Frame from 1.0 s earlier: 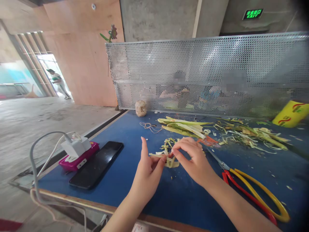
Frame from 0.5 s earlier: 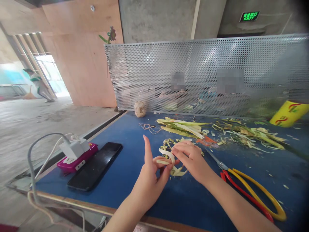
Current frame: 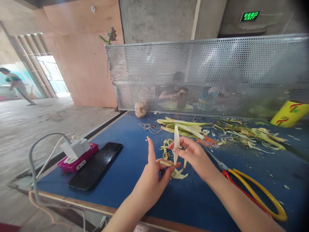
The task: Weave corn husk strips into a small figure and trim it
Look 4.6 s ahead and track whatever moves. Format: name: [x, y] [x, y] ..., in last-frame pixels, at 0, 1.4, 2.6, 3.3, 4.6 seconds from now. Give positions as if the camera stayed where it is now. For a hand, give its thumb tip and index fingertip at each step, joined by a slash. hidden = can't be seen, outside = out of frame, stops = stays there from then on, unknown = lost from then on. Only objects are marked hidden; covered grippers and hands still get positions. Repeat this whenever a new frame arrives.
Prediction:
pale woven corn husk figure: [175, 160] [169, 162] [166, 152] [171, 155] [168, 155]
left hand: [172, 167]/[148, 140] [171, 160]/[152, 142] [158, 150]/[141, 138] [167, 158]/[154, 140] [168, 159]/[158, 143]
right hand: [174, 148]/[172, 149] [171, 159]/[173, 163] [175, 166]/[177, 165] [172, 155]/[176, 159] [170, 165]/[172, 166]

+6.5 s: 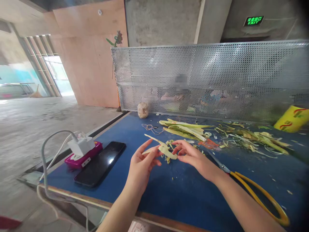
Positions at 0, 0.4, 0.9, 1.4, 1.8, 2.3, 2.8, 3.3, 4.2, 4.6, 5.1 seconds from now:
pale woven corn husk figure: [166, 151] [172, 156] [171, 156] [171, 154] [170, 160] [173, 153] [172, 156] [171, 157] [170, 159] [172, 163] [174, 161]
left hand: [159, 148]/[152, 140] [169, 154]/[159, 141] [168, 153]/[158, 141] [166, 155]/[149, 136] [156, 148]/[139, 133] [169, 158]/[155, 140] [171, 161]/[153, 137] [169, 160]/[151, 135] [171, 162]/[153, 137] [171, 165]/[146, 137] [175, 164]/[147, 137]
right hand: [177, 156]/[172, 148] [169, 163]/[163, 153] [170, 166]/[162, 147] [169, 158]/[166, 163] [168, 164]/[162, 167] [171, 157]/[171, 156] [174, 150]/[169, 155] [170, 153]/[171, 155] [176, 155]/[167, 151] [169, 160]/[167, 159] [173, 153]/[172, 159]

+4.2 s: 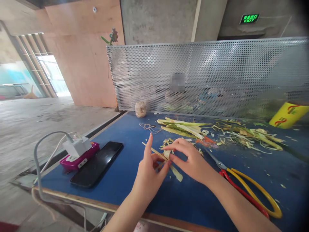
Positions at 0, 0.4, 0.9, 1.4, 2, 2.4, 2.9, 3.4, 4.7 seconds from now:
pale woven corn husk figure: [168, 158] [169, 162] [171, 160] [162, 153] [162, 152] [163, 153] [167, 152] stops
left hand: [169, 161]/[150, 136] [168, 164]/[143, 137] [172, 162]/[144, 137] [164, 154]/[134, 137] [162, 152]/[136, 142] [160, 151]/[135, 139] [169, 157]/[141, 136] [168, 160]/[140, 137] [158, 151]/[125, 138]
right hand: [173, 154]/[164, 150] [166, 159]/[164, 158] [170, 152]/[169, 158] [167, 159]/[170, 161] [173, 154]/[174, 159] [168, 157]/[164, 151] [165, 151]/[163, 149] [165, 155]/[166, 156] [164, 156]/[166, 160]

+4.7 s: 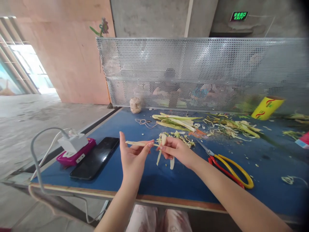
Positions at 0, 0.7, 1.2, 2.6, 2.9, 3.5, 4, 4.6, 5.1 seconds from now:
pale woven corn husk figure: [162, 143] [164, 142] [166, 140] [167, 136] [168, 134] [171, 130] [168, 133] [169, 134] [170, 137]
left hand: [154, 142]/[122, 133] [161, 155]/[133, 138] [158, 132]/[139, 110] [164, 126]/[157, 110] [164, 124]/[157, 105] [169, 128]/[156, 109] [171, 131]/[159, 120] [172, 132]/[153, 123] [172, 134]/[157, 130]
right hand: [160, 147]/[161, 150] [161, 146]/[161, 147] [163, 143]/[163, 144] [165, 138]/[167, 144] [170, 132]/[169, 138] [172, 132]/[169, 128] [169, 134]/[166, 131] [173, 136]/[170, 134] [172, 139]/[171, 137]

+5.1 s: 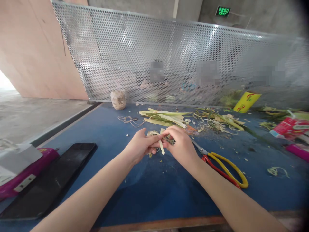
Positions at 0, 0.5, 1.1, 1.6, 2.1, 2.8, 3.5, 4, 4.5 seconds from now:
pale woven corn husk figure: [161, 139] [162, 136] [156, 133] [160, 130] [161, 133] [162, 133] [163, 134] [164, 136] [163, 136]
left hand: [163, 136]/[144, 130] [163, 134]/[145, 126] [159, 129]/[143, 120] [162, 133]/[143, 118] [163, 133]/[144, 118] [162, 134]/[143, 115] [162, 138]/[142, 117] [164, 144]/[148, 118] [166, 141]/[147, 118]
right hand: [162, 141]/[162, 139] [163, 139]/[163, 141] [161, 144]/[156, 142] [168, 131]/[165, 133] [165, 134]/[163, 135] [163, 133]/[165, 131] [164, 134]/[162, 135] [165, 133]/[166, 135] [163, 136]/[168, 135]

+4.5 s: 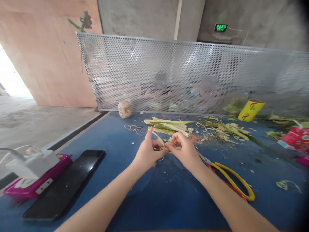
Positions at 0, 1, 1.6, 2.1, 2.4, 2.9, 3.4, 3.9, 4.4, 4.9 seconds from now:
left hand: [170, 150]/[152, 127] [167, 144]/[151, 124] [169, 150]/[154, 129] [166, 150]/[158, 133] [167, 149]/[158, 133] [167, 153]/[161, 135] [164, 149]/[159, 135] [165, 148]/[161, 135] [164, 148]/[161, 135] [163, 144]/[159, 135]
right hand: [167, 145]/[172, 143] [171, 141]/[168, 136] [173, 138]/[167, 138] [170, 145]/[171, 139] [169, 147]/[171, 136] [168, 143]/[175, 134] [168, 145]/[169, 142] [170, 143]/[170, 139] [169, 145]/[168, 143] [167, 147]/[162, 147]

